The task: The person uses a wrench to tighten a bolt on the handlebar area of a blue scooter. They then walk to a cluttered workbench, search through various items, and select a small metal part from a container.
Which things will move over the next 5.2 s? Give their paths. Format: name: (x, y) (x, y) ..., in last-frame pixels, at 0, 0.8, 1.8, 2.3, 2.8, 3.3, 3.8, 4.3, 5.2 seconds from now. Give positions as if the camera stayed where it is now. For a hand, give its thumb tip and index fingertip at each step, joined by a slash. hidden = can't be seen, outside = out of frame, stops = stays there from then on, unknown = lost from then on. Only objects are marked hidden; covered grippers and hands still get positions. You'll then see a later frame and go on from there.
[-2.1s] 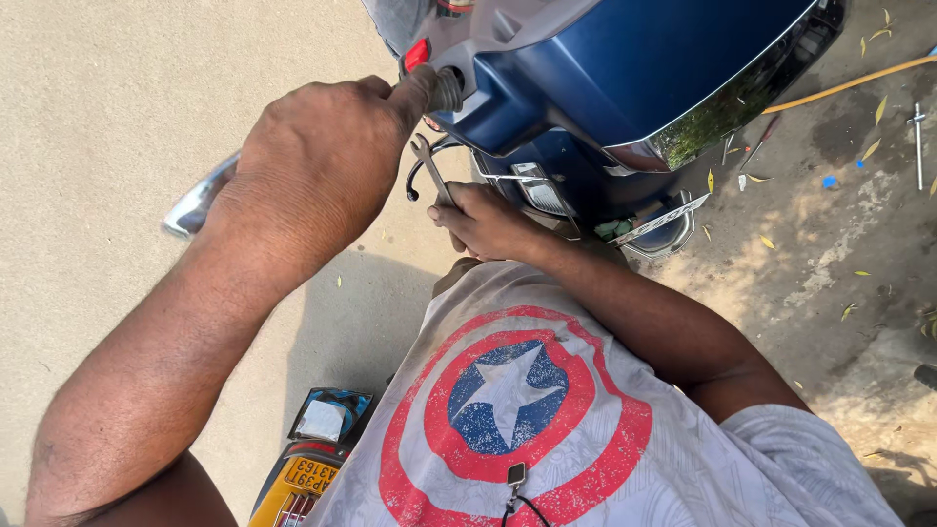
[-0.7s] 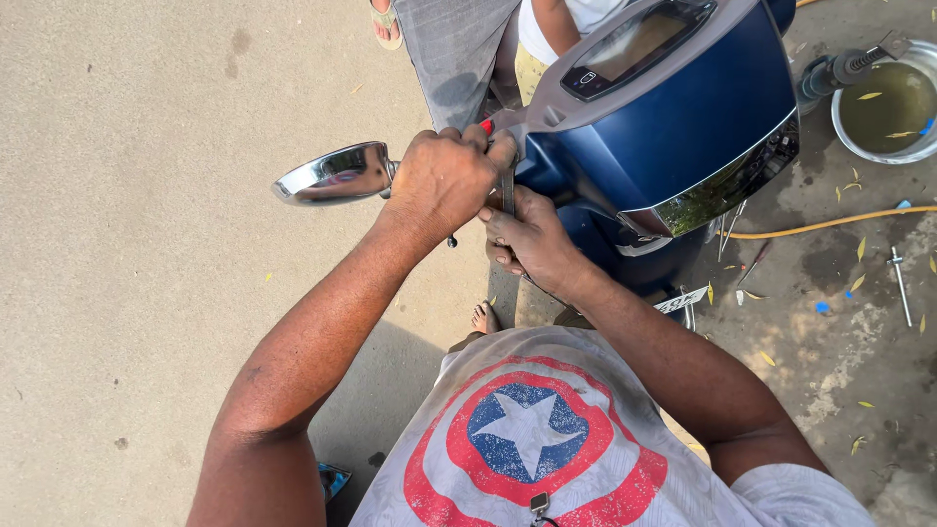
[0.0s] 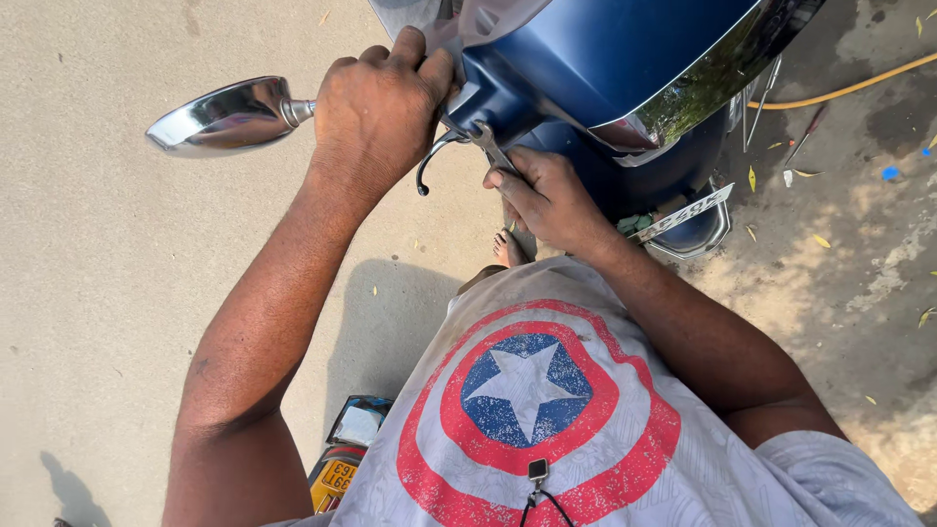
steel open-end wrench: (505, 167) (501, 173) (437, 129) (473, 113) (449, 139) (442, 145) (483, 120) (469, 161) (421, 140)
left hand: (453, 88)/(428, 71) (446, 88)/(422, 64) (423, 84)/(415, 58) (423, 79)/(419, 66) (428, 83)/(426, 62) (443, 74)/(437, 55) (450, 79)/(447, 54) (447, 80)/(447, 48) (436, 77)/(417, 52)
right hand: (493, 178)/(489, 187) (487, 187)/(493, 198) (431, 119)/(411, 132) (454, 131)/(468, 151) (444, 128)/(426, 151) (444, 122)/(435, 126) (454, 140)/(462, 140) (474, 174)/(468, 186) (439, 79)/(401, 78)

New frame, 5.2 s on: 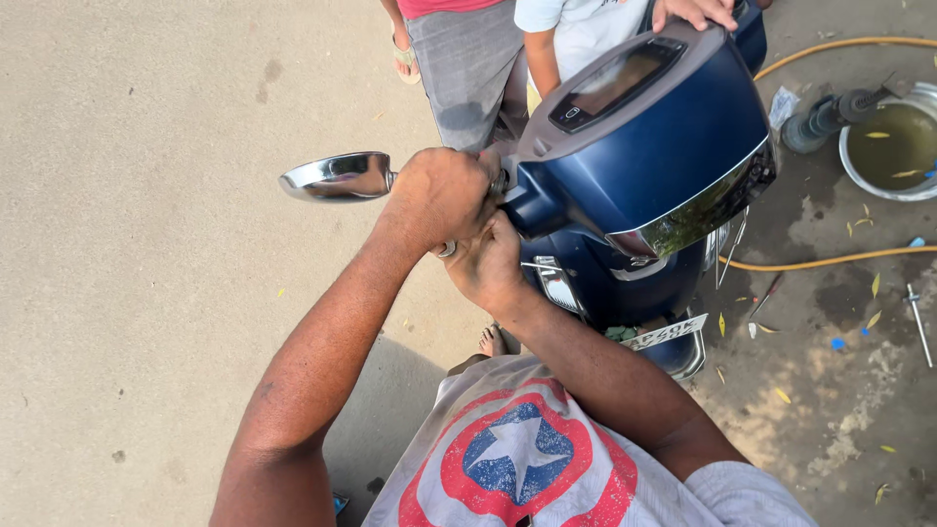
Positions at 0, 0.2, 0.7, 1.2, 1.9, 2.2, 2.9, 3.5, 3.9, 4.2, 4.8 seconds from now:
steel open-end wrench: (457, 237) (456, 240) (412, 287) (460, 323) (563, 331) (668, 454) outside outside outside outside outside
left hand: (480, 194)/(471, 174) (491, 185)/(472, 174) (520, 209)/(480, 181) (470, 196)/(462, 190) (512, 190)/(506, 178) (538, 369)/(539, 352) (527, 411)/(522, 407) (831, 385)/(820, 372) outside outside outside
right hand: (482, 196)/(453, 189) (480, 196)/(453, 187) (405, 245)/(393, 270) (447, 331)/(468, 351) (558, 336)/(565, 347) (649, 450)/(658, 473) outside outside outside outside outside

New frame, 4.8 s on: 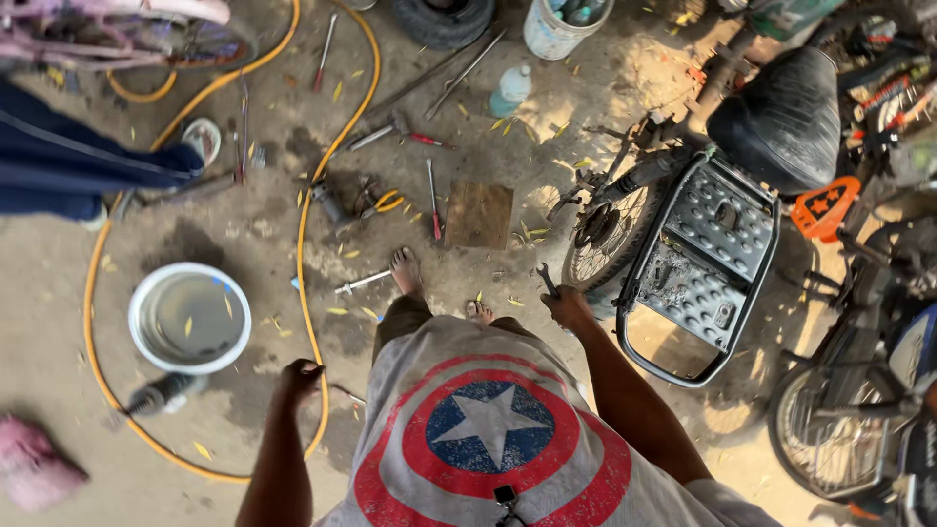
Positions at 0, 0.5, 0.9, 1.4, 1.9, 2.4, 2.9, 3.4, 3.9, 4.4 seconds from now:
steel open-end wrench: (549, 284) (559, 372) (603, 410) (593, 454) (605, 396) (517, 237) (472, 172) (545, 157) outside hidden
left hand: (334, 353)/(327, 357) (386, 173)/(378, 169) (525, 358)/(525, 354) (516, 383)/(524, 387) (489, 363)/(492, 362) (426, 309)/(430, 306) (314, 278)/(315, 277) (294, 153)/(292, 156) outside outside
right hand: (533, 290)/(547, 302) (544, 368)/(548, 381) (594, 404)/(587, 416) (585, 439)/(576, 455) (584, 385)/(583, 401) (505, 245)/(516, 255) (463, 170)/(475, 173) (531, 147)/(540, 156) outside outside

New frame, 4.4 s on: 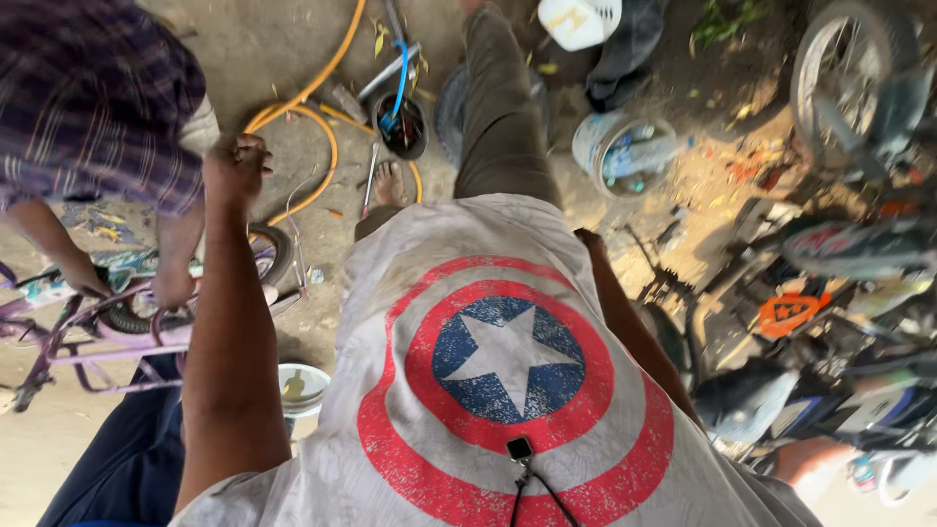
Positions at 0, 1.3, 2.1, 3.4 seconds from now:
right hand: (563, 207)/(566, 211) outside unknown

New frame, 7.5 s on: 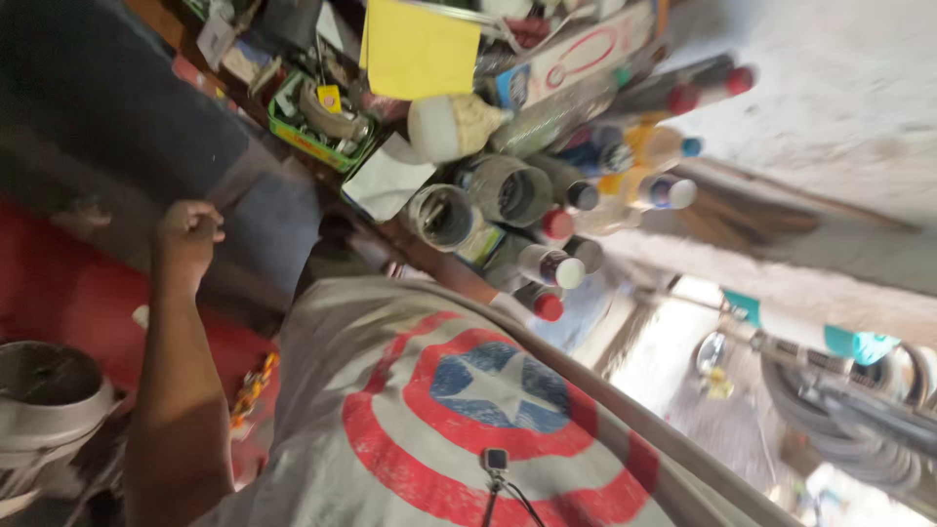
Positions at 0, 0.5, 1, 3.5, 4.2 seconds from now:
left hand: (221, 202)/(226, 197) (247, 240)/(243, 239) (305, 167)/(304, 160) outside (319, 91)/(339, 69)

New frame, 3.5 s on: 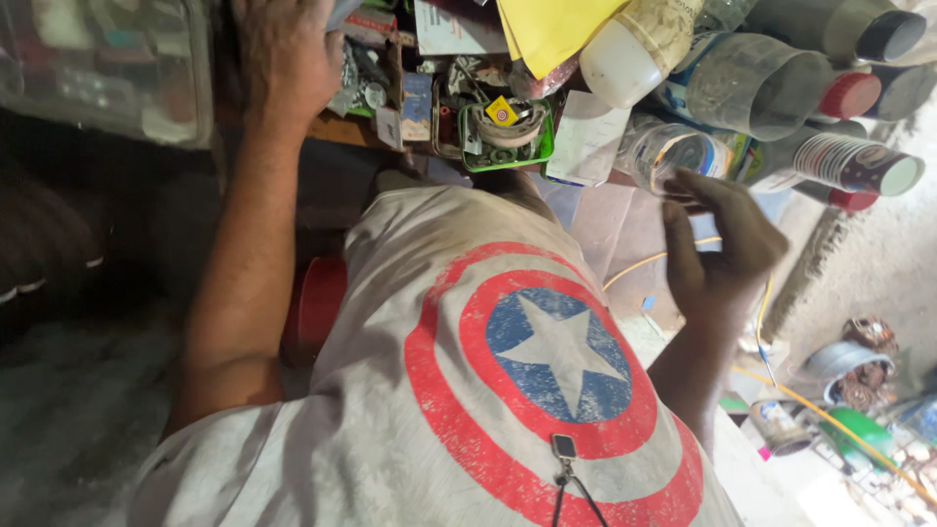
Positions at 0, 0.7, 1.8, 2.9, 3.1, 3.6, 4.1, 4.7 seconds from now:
white light bulb: (638, 48) (638, 48) (359, 87) outside outside stops
flat black case: (343, 12) outside stops
left hand: (339, 36)/outside (487, 97)/(494, 64) (367, 122)/(325, 25) outside outside outside outside outside
right hand: (672, 198)/(684, 178) (587, 158)/(649, 97) outside outside outside outside outside outside

